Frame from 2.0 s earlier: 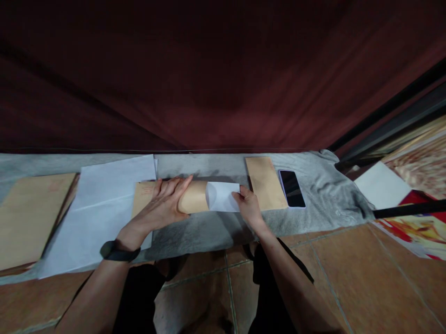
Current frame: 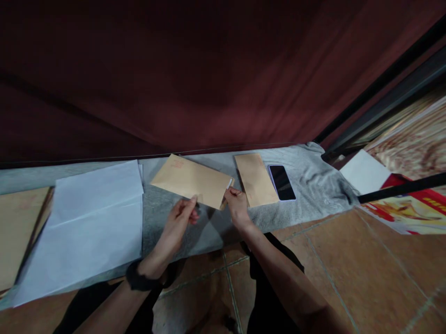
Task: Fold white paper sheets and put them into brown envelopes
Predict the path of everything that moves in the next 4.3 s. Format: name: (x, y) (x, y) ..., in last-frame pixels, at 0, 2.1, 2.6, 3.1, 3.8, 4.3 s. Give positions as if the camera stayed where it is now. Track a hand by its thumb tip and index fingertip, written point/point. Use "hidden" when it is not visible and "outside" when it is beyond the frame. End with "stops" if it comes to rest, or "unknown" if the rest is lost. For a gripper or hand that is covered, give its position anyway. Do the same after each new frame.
brown envelope: (191, 181) (194, 186) (195, 190) stops
left hand: (197, 198)/(195, 207) (192, 200)/(185, 187) (189, 205)/(182, 189) (200, 219)/(204, 200) (207, 190)/(209, 175) (209, 174)/(211, 164)
right hand: (224, 190)/(222, 197) (217, 209)/(213, 198) (211, 216)/(204, 207) (211, 214)/(205, 211) (210, 211)/(202, 199) (211, 211)/(203, 201)

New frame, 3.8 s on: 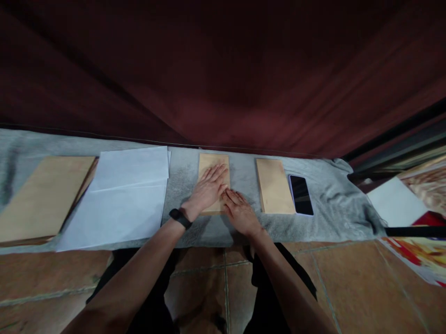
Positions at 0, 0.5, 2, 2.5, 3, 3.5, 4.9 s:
left hand: (225, 187)/(229, 173) (229, 172)/(232, 162) (216, 223)/(222, 199) (212, 210)/(220, 199) (206, 206)/(212, 190) (207, 206)/(209, 190) (223, 230)/(221, 204)
right hand: (225, 208)/(219, 194) (225, 207)/(219, 197) (225, 220)/(219, 201) (227, 211)/(220, 201) (216, 217)/(212, 204) (205, 234)/(211, 209) (227, 221)/(230, 204)

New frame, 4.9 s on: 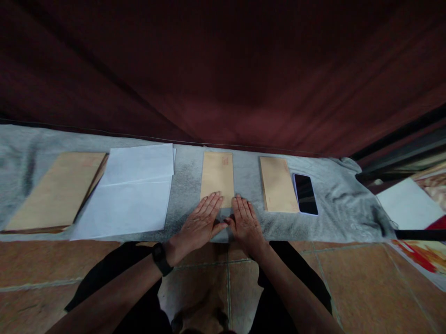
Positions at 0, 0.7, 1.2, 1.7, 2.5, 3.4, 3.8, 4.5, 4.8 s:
brown envelope: (217, 179) (217, 177) (202, 168) (215, 178) (220, 181) stops
left hand: (226, 225)/(224, 200) (222, 206)/(221, 189) (198, 181)/(207, 177) (218, 196)/(227, 200) (229, 209)/(232, 194) (233, 181)/(238, 170) (232, 199)/(238, 187) (234, 233)/(236, 209) (234, 241)/(234, 214)
right hand: (229, 217)/(233, 200) (230, 196)/(230, 192) (230, 192)/(224, 195) (226, 199)/(227, 201) (236, 208)/(238, 197) (233, 209)/(234, 205) (237, 207)/(234, 206) (241, 199)/(237, 201) (224, 203)/(217, 195)

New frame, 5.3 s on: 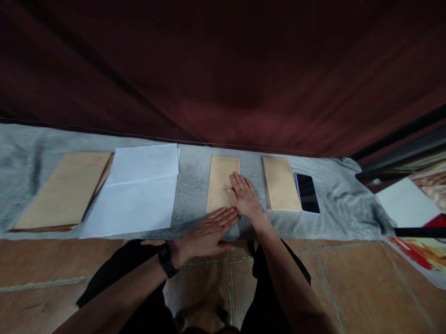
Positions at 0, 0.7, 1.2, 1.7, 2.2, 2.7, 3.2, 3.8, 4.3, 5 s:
brown envelope: (224, 183) (225, 183) (223, 184) (226, 184) (225, 184) (224, 183) (225, 183) (224, 184) (225, 184) (217, 158)
left hand: (233, 249)/(240, 218) (225, 205)/(233, 200) (236, 176)/(238, 165) (237, 196)/(240, 183) (236, 223)/(241, 206) (232, 242)/(238, 214) (228, 243)/(232, 215) (214, 237)/(226, 214) (222, 215)/(227, 204) (215, 187)/(219, 185)
right hand: (230, 191)/(231, 177) (227, 211)/(225, 194) (235, 204)/(227, 201) (239, 198)/(233, 199) (243, 192)/(236, 192) (236, 197)/(233, 185) (230, 204)/(226, 189) (235, 208)/(234, 192) (242, 200)/(239, 197) (242, 188)/(236, 187)

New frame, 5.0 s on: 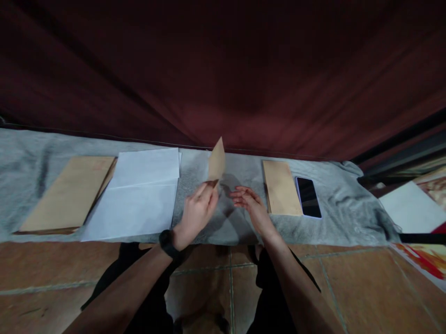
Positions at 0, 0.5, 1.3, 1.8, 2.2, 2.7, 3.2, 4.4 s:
brown envelope: (217, 162) (219, 181) (223, 183) (224, 187) (224, 187) (223, 188) (223, 187) (226, 181)
left hand: (215, 191)/(219, 189) (223, 198)/(219, 196) (236, 230)/(237, 205) (233, 236)/(232, 209) (223, 231)/(227, 209) (222, 236)/(220, 209) (216, 221)/(214, 199) (223, 203)/(216, 180)
right hand: (241, 192)/(236, 191) (230, 198)/(230, 198) (235, 206)/(236, 206) (239, 207)/(238, 201) (217, 227)/(221, 206) (223, 227)/(229, 205) (229, 218)/(235, 199) (224, 215)/(225, 194)

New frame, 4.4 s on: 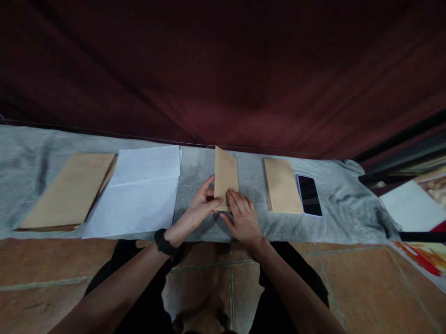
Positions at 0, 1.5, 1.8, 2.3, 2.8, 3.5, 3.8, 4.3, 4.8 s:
brown envelope: (226, 179) (283, 179) (282, 184) stops
white paper sheet: (148, 164) (148, 164) (148, 164) (148, 164) (148, 164) (150, 164) (212, 193) (217, 197) (223, 190)
left hand: (224, 200)/(217, 178) (277, 194)/(273, 188) (274, 199)/(272, 191) (270, 198)/(269, 183) (176, 192)/(167, 176) (162, 178)/(170, 168) (220, 214)/(227, 202) (199, 188)/(190, 172) unknown
right hand: (225, 213)/(226, 192) (304, 201)/(301, 203) (304, 208)/(300, 206) (304, 206)/(303, 204) (249, 202)/(243, 200) (235, 199)/(230, 198) (247, 186)/(241, 187) (244, 191)/(243, 187) (250, 181)/(255, 189)

